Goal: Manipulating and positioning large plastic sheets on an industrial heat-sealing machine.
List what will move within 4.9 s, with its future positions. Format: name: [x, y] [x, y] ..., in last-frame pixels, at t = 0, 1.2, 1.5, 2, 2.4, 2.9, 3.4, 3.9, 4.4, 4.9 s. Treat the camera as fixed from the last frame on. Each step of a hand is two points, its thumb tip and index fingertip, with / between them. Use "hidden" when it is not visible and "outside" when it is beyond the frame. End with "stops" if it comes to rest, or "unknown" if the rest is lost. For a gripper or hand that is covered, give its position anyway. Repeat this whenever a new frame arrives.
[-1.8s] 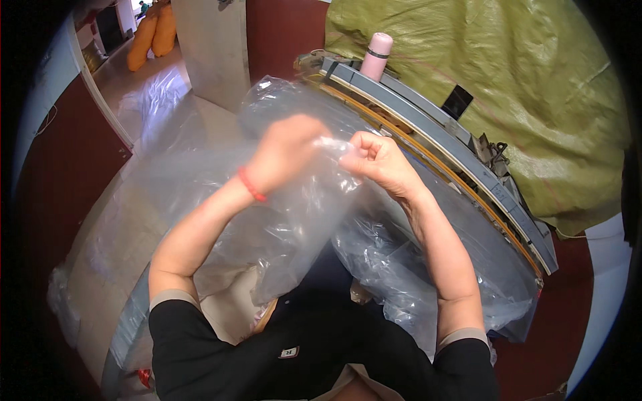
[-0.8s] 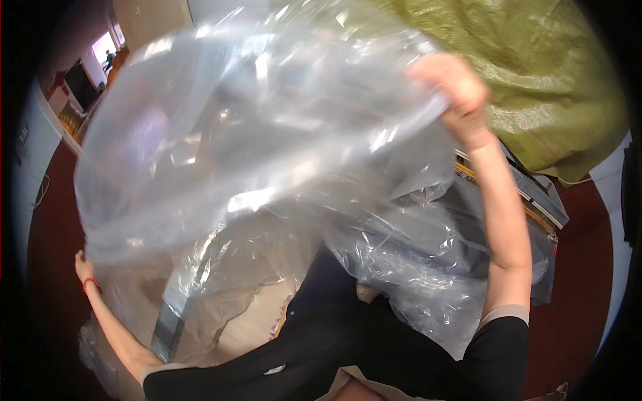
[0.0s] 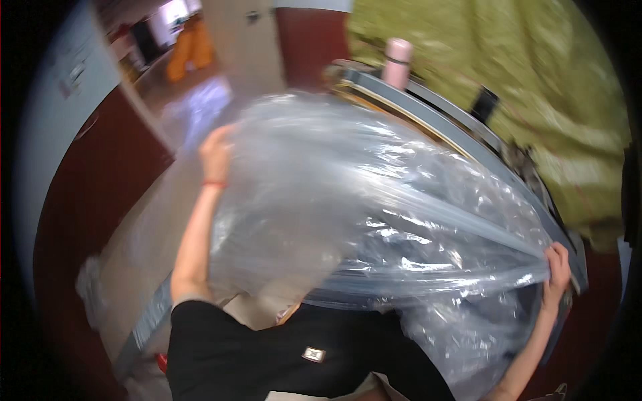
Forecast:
large clear plastic sheet: [366, 211] [489, 300] [490, 303] [495, 304] [462, 279] [376, 247] [403, 244] [412, 253] [446, 258] [448, 245]
left hand: [236, 142]/[240, 131] [524, 264]/[525, 263] [527, 270]/[527, 268] [470, 273]/[488, 275] [341, 229]/[351, 234] [344, 158]/[353, 140] [375, 171]/[383, 149] [384, 164]/[384, 150] [363, 115]/[362, 121] [357, 104]/[353, 108]
right hand: [540, 258]/[543, 251] [534, 293]/[533, 288] [537, 268]/[529, 273] [550, 321]/[550, 326] [550, 315]/[550, 317] [554, 321]/[553, 327] [555, 322]/[554, 327] [562, 332]/[560, 332] [575, 313]/[572, 310] [561, 276]/[559, 279]

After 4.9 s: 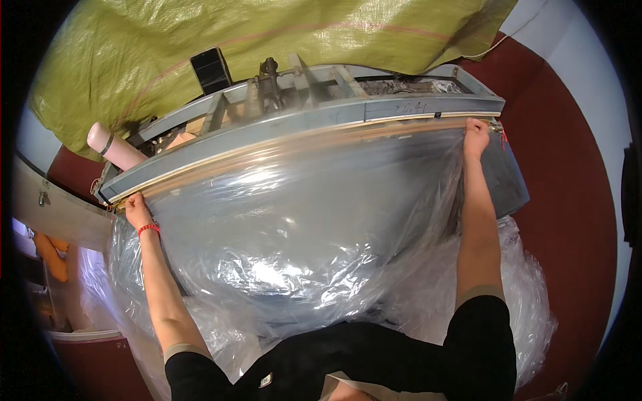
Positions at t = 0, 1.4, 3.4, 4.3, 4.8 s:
large clear plastic sheet: [306, 231] [289, 280] [307, 239] [330, 273] [247, 306]
left hand: [137, 191]/[139, 198] [181, 272]/[165, 258] [134, 196]/[134, 199] [302, 330]/[302, 327] [123, 324]/[118, 318]
right hand: [470, 118]/[470, 122] [484, 162]/[493, 166] [471, 119]/[473, 121] [518, 174]/[522, 166] [303, 211]/[289, 182]

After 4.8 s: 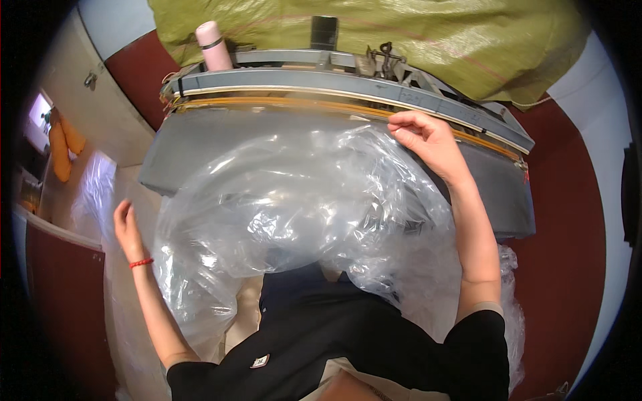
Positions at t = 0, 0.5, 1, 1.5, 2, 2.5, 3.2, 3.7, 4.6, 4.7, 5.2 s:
large clear plastic sheet: [306, 211] [324, 200] [310, 207] [334, 215] [314, 250] [264, 240] [270, 231] [246, 188] [343, 195] [369, 199] [393, 226]
left hand: [131, 210]/[128, 202] [314, 136]/[313, 122] [294, 125]/[287, 126] [273, 248]/[286, 248] [254, 294]/[257, 291] [107, 200]/[107, 195] [127, 213]/[122, 215] [94, 99]/[88, 92] [140, 137]/[137, 136] [150, 121]/[149, 120] [462, 280]/[482, 267]
right hand: [397, 139]/[392, 119] [366, 119]/[370, 128] [318, 131]/[312, 119] [404, 122]/[400, 118] [545, 225]/[543, 221] [532, 184]/[529, 183] [528, 201]/[525, 202] [531, 195]/[528, 201] [516, 193]/[519, 194] [520, 195]/[522, 200] [519, 191]/[515, 196]

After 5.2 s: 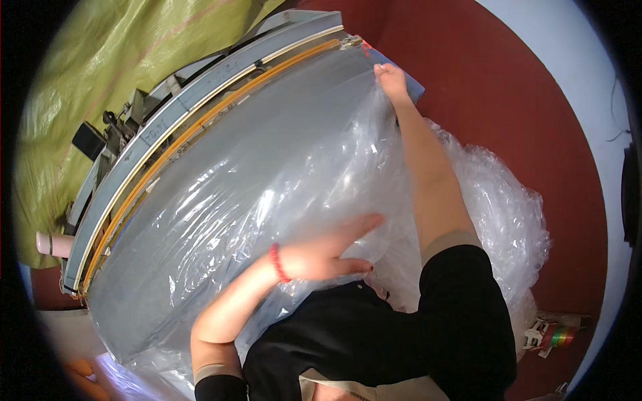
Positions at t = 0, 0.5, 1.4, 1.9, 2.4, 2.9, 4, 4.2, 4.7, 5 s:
large clear plastic sheet: [286, 211] [279, 204] [272, 211] [225, 268] [220, 274] [201, 298] [202, 297] [205, 298] [178, 292] [195, 264]
left hand: [353, 249]/[369, 213] [364, 214]/[365, 177] [344, 217]/[338, 188] [288, 324]/[291, 305] [241, 336]/[223, 319] [176, 344]/[168, 338] [200, 351]/[194, 333] [211, 340]/[209, 332] [70, 348]/[71, 351] [102, 310]/[92, 301]
right hand: [375, 68]/[376, 75] [379, 67]/[380, 74] [379, 65]/[380, 69] [390, 59]/[391, 59] [391, 57]/[394, 57] [393, 58]/[394, 57] [395, 57]/[396, 56] [396, 59]/[398, 58] [388, 62]/[394, 65] [395, 63]/[400, 66]

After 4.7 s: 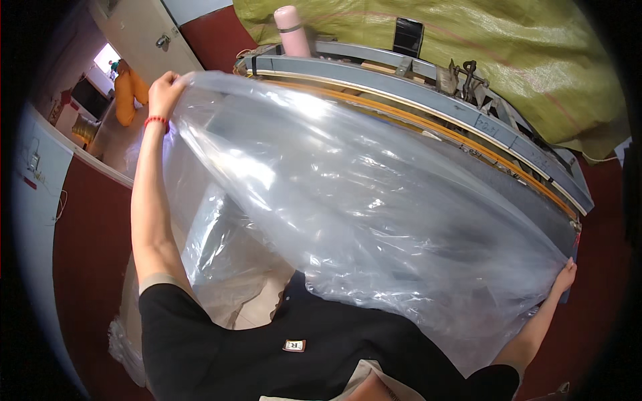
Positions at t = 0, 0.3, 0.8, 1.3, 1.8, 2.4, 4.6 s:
large clear plastic sheet: [356, 206] [375, 205] [376, 221] [389, 236] [420, 222] [427, 214] [295, 216]
left hand: [183, 81]/[180, 82] [273, 119]/[277, 103] [307, 145]/[306, 126] [313, 116]/[312, 111] [273, 91]/[273, 98] [269, 86]/[272, 91] [167, 151]/[173, 145]
right hand: [572, 259]/[570, 263] [573, 264]/[572, 268] [573, 265]/[571, 269] [588, 302]/[585, 297] [576, 229]/[574, 229] [577, 221]/[575, 222] unknown

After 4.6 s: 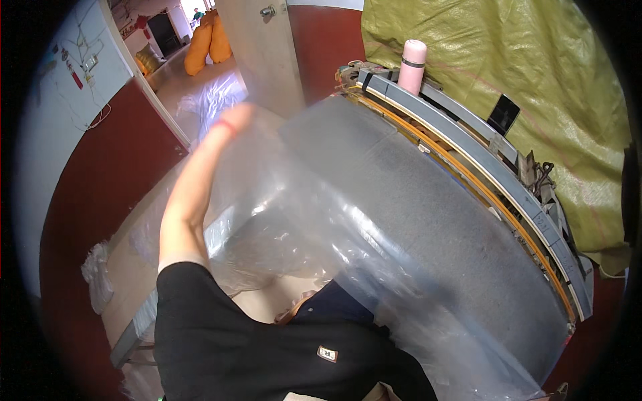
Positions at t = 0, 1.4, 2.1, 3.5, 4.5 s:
large clear plastic sheet: [346, 236] [446, 316] [429, 285] [419, 264] [413, 293]
left hand: [246, 120]/[254, 116] [487, 387]/[498, 380] [472, 370]/[474, 368] [361, 161]/[365, 151] [394, 163]/[391, 158]

